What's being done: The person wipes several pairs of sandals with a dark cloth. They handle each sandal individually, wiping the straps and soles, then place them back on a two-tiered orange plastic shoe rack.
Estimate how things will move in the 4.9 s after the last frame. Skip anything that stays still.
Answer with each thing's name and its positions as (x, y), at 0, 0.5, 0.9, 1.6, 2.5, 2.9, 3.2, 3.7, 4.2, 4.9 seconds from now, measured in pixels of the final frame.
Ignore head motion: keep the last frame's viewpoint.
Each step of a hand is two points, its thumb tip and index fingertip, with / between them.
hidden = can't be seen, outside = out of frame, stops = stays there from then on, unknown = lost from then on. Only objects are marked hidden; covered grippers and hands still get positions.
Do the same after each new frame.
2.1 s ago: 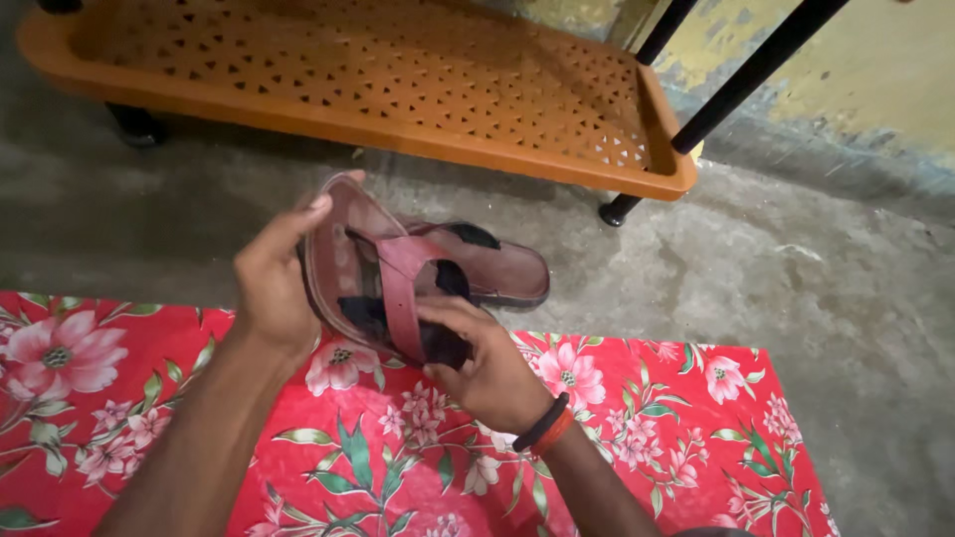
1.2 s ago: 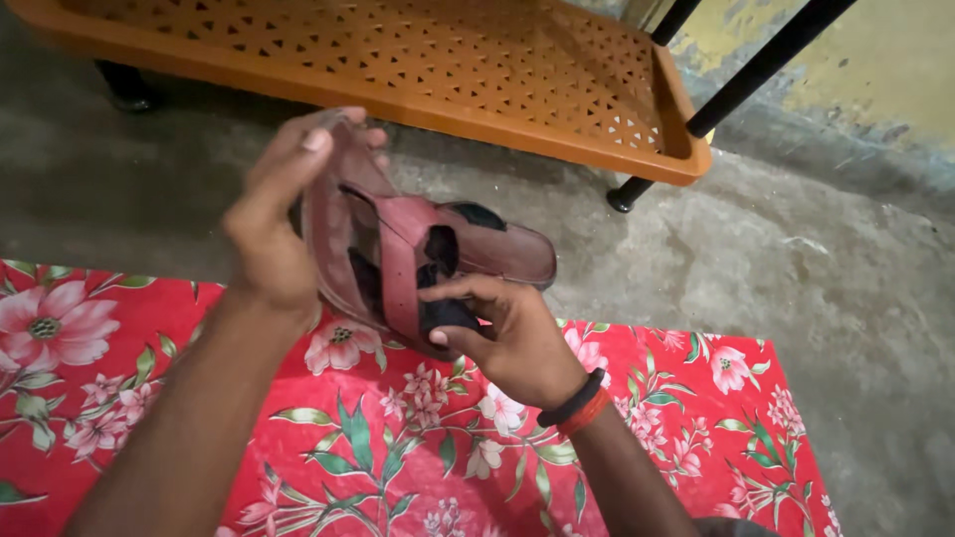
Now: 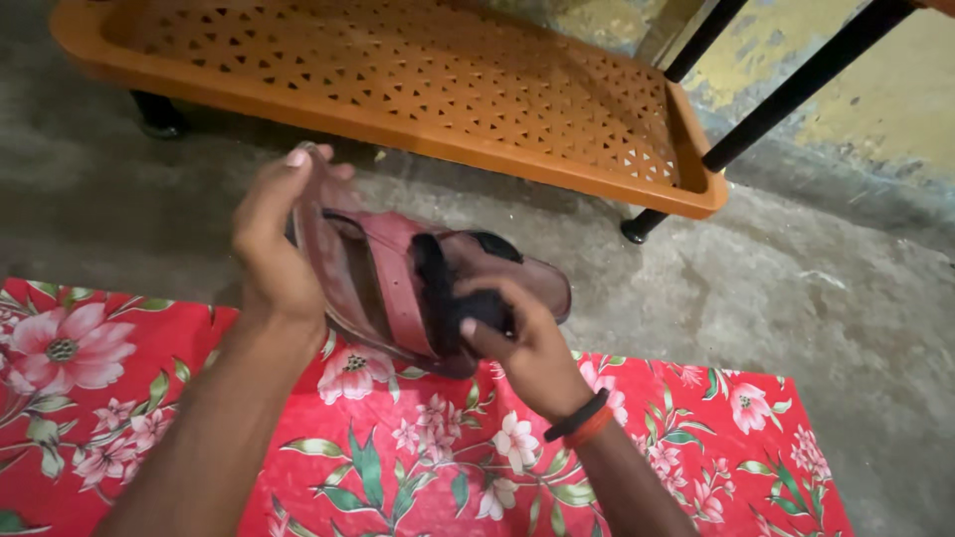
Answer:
maroon thong sandal: (378, 272) (389, 268) (370, 270) (383, 264) (393, 268) (389, 257) (390, 263) (364, 239) (386, 271) (383, 277)
dark wiping cloth: (466, 310) (479, 340) (426, 296) (449, 321) (457, 323) (455, 272) (448, 328) (386, 286) (511, 171) (464, 314)
left hand: (289, 157)/(320, 145) (309, 155)/(352, 136) (290, 162)/(323, 148) (303, 159)/(334, 143) (323, 154)/(340, 145) (329, 156)/(355, 142) (331, 153)/(361, 140) (312, 155)/(340, 146) (309, 157)/(339, 147) (320, 168)/(338, 150)
right hand: (466, 330)/(458, 293) (515, 345)/(488, 337) (461, 339)/(430, 312) (490, 351)/(440, 316) (472, 368)/(447, 305) (442, 312)/(442, 290) (470, 346)/(440, 319) (435, 325)/(412, 286) (487, 273)/(484, 224) (503, 313)/(484, 305)

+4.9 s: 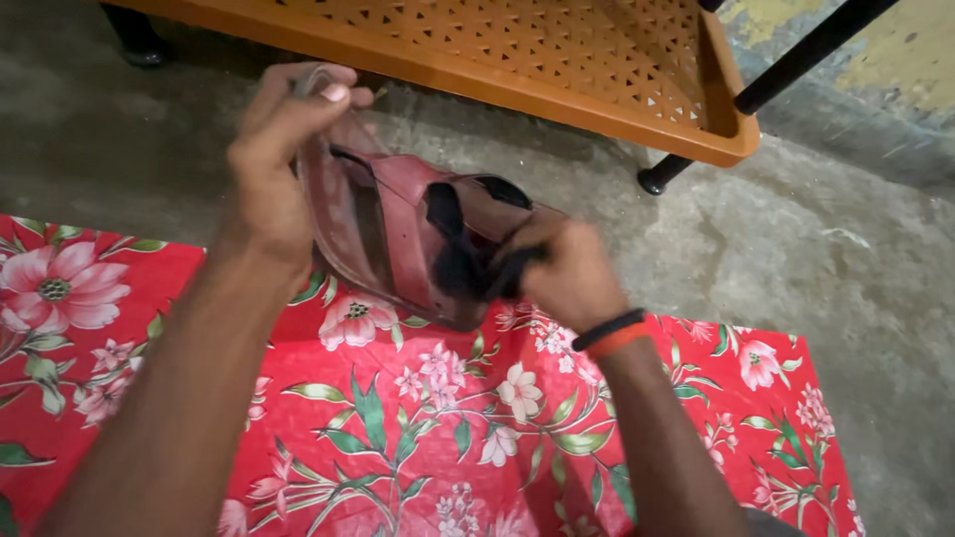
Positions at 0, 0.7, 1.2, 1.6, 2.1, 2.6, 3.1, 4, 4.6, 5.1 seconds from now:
maroon thong sandal: (391, 221) (385, 217) (399, 207) (392, 222) (393, 234) (392, 240) (389, 228) (378, 217) (391, 226) (397, 231)
dark wiping cloth: (475, 265) (457, 214) (449, 292) (481, 292) (596, 117) (572, 89) (459, 273) (428, 243) (454, 380) (454, 380)
left hand: (320, 92)/(339, 74) (250, 45)/(331, 72) (329, 78)/(364, 77) (327, 95)/(344, 80) (321, 94)/(340, 90) (310, 105)/(326, 103) (314, 94)/(326, 89) (334, 95)/(343, 71) (336, 107)/(333, 85) (351, 98)/(336, 79)
right hand: (516, 265)/(496, 256) (482, 231)/(456, 193) (507, 293)/(473, 270) (522, 266)/(499, 240) (634, 177)/(637, 137) (610, 188)/(611, 167) (508, 276)/(484, 248) (419, 282)/(417, 246) outside/(348, 498) outside

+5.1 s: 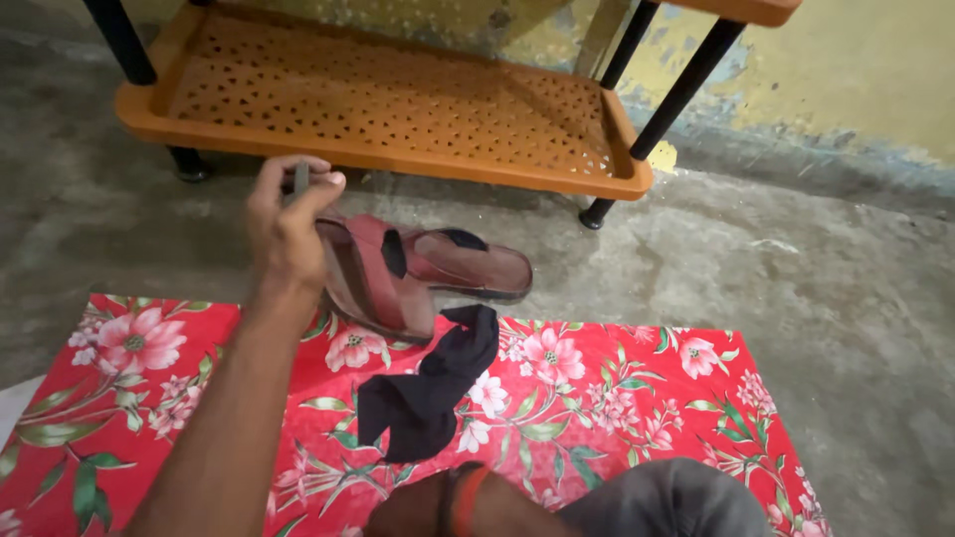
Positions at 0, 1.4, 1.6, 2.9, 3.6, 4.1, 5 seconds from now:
maroon thong sandal: (370, 268) (365, 260) (362, 258) (361, 258) (374, 236) (357, 235) (392, 253)
dark wiping cloth: (430, 388) (449, 207) (405, 284) (422, 310) (394, 222) (375, 265) (445, 249)
left hand: (331, 187)/(321, 176) (323, 188)/(329, 170) (315, 184)/(325, 168) (321, 192)/(328, 171) (383, 188)/(388, 166) (327, 175)/(345, 170) (380, 211)/(403, 189)
right hand: outside/(363, 530) (460, 232)/(479, 219) (404, 305)/(403, 288) (452, 323)/(436, 310) (397, 258)/(390, 213) (396, 311)/(366, 288) (475, 250)/(453, 228)

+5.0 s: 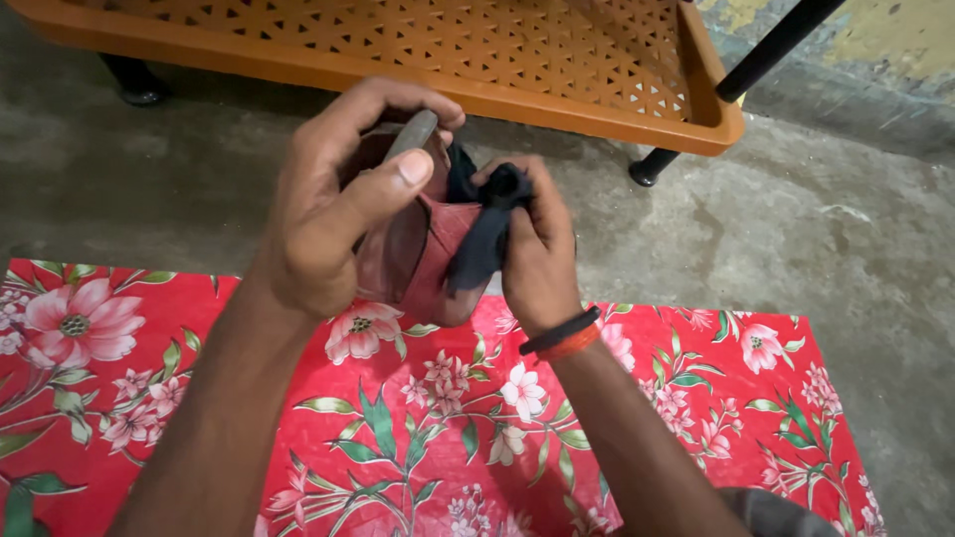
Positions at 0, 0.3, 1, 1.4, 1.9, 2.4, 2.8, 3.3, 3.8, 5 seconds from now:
maroon thong sandal: (421, 239) (415, 238) (410, 231) (369, 241) (325, 237) (368, 246) (374, 242) (370, 240) (373, 244) (392, 264)
dark wiping cloth: (485, 221) (467, 275) (493, 216) (414, 199) (356, 238) (460, 160) (463, 227) (430, 235) (459, 201) (445, 319)
left hand: (407, 172)/(439, 132) (384, 163)/(419, 122) (361, 149)/(398, 117) (320, 126)/(358, 97) (248, 121)/(276, 119) (240, 117)/(281, 126) (257, 119)/(287, 118) (262, 126)/(297, 126) (266, 120)/(305, 125) (359, 175)/(395, 130)
right hand: (518, 219)/(492, 188) (503, 249)/(494, 226) (481, 232)/(479, 178) (408, 247)/(414, 168) (391, 317)/(362, 271) (499, 199)/(509, 161) (502, 223)/(504, 202) (423, 291)/(402, 251) (545, 212)/(526, 165) (452, 278)/(459, 256)

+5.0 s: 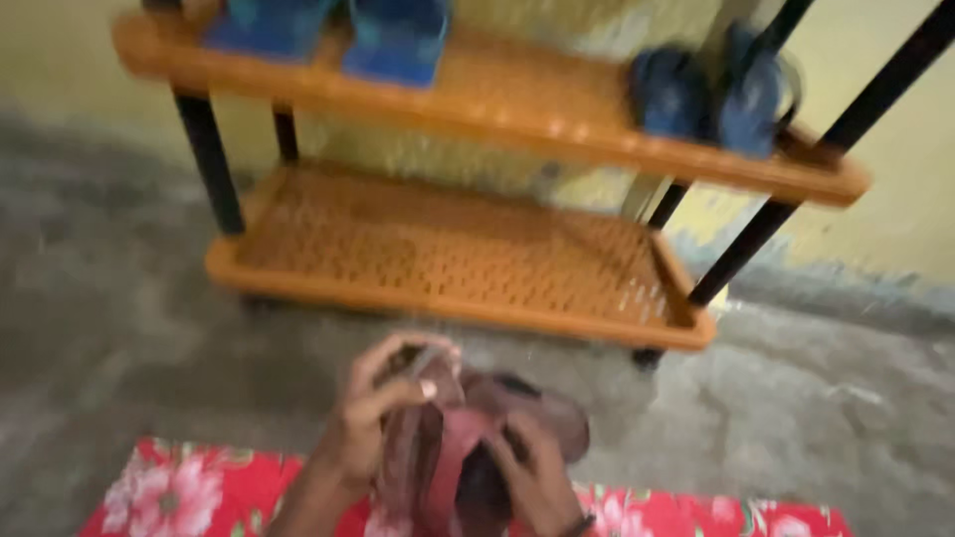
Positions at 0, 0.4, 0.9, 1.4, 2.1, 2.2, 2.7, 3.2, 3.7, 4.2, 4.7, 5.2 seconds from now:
maroon thong sandal: (440, 440) (524, 291) (505, 95) (489, 82) (498, 65) (498, 65) hidden hidden hidden hidden hidden hidden
maroon thong sandal: (522, 410) (522, 410) (522, 410) (522, 410) (522, 410) (496, 412) (489, 392) (427, 432) (411, 461) (424, 473) (419, 458) (429, 444)
dark wiping cloth: (485, 485) (582, 348) (544, 131) (537, 143) (545, 414) (527, 409) (533, 456) (495, 415) (465, 492) (502, 466) (490, 467) (504, 464)
left hand: (420, 380)/(445, 344) (450, 69)/(445, 68) (479, 110)/(441, 82) (479, 119)/(454, 93) (468, 205)/(456, 100) (471, 215)/(454, 99) (411, 281)/(372, 223) (360, 361)/(397, 332) (380, 381)/(410, 345) (387, 386)/(417, 348) (379, 376)/(407, 346) (375, 374)/(404, 344)
right hand: (490, 444)/(496, 423) (582, 315)/(586, 309) (554, 140)/(544, 100) (568, 153)/(542, 115) (527, 384)/(515, 366) (497, 452)/(492, 411) (511, 437)/(516, 421) (476, 469)/(484, 451) (508, 481)/(468, 442) (515, 460)/(515, 436) (503, 470)/(473, 418) (520, 473)/(491, 436)

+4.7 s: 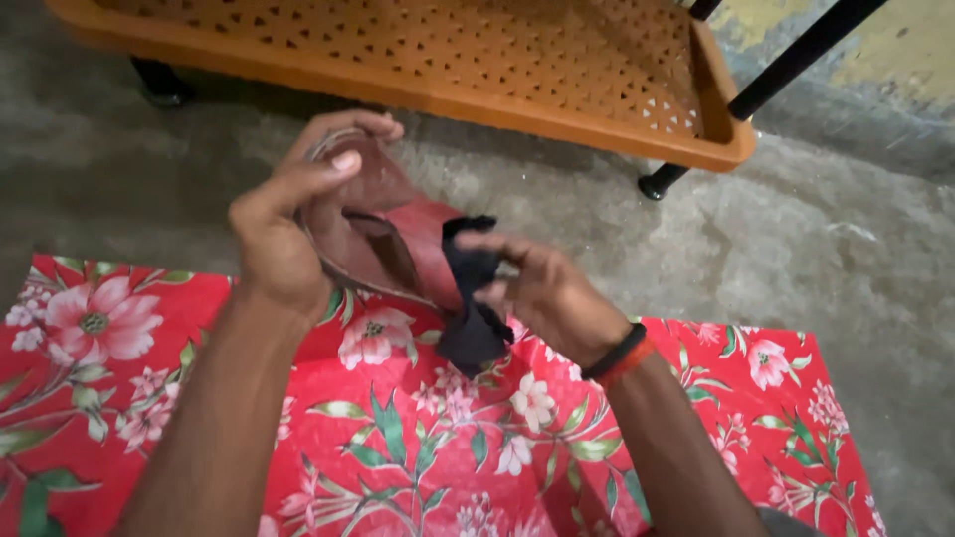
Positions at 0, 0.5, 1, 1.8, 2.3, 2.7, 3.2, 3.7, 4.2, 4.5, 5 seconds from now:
maroon thong sandal: (400, 236) (408, 230) (407, 222) (412, 228) (404, 234) (397, 198) (458, 233) (409, 174) (498, 218) (496, 229) (423, 241)
dark wiping cloth: (475, 298) (488, 298) (484, 263) (477, 266) (498, 311) (401, 269) (490, 163) (388, 237) (468, 232) (472, 231) (491, 282)
left hand: (333, 166)/(374, 132) (328, 164)/(369, 131) (338, 160)/(379, 126) (342, 173)/(388, 131) (315, 135)/(370, 127) (330, 132)/(388, 126) (355, 130)/(408, 121) (331, 128)/(384, 121) (422, 190)/(463, 129) (417, 182)/(453, 126) (310, 144)/(354, 127)
right hand: (490, 302)/(457, 245) (506, 308)/(476, 268) (492, 270)/(483, 238) (474, 298)/(458, 256) (515, 312)/(485, 295) (432, 285)/(388, 253) (510, 206)/(515, 161) (427, 308)/(401, 298) (511, 238)/(510, 211) (514, 204)/(511, 203) (507, 286)/(501, 259)

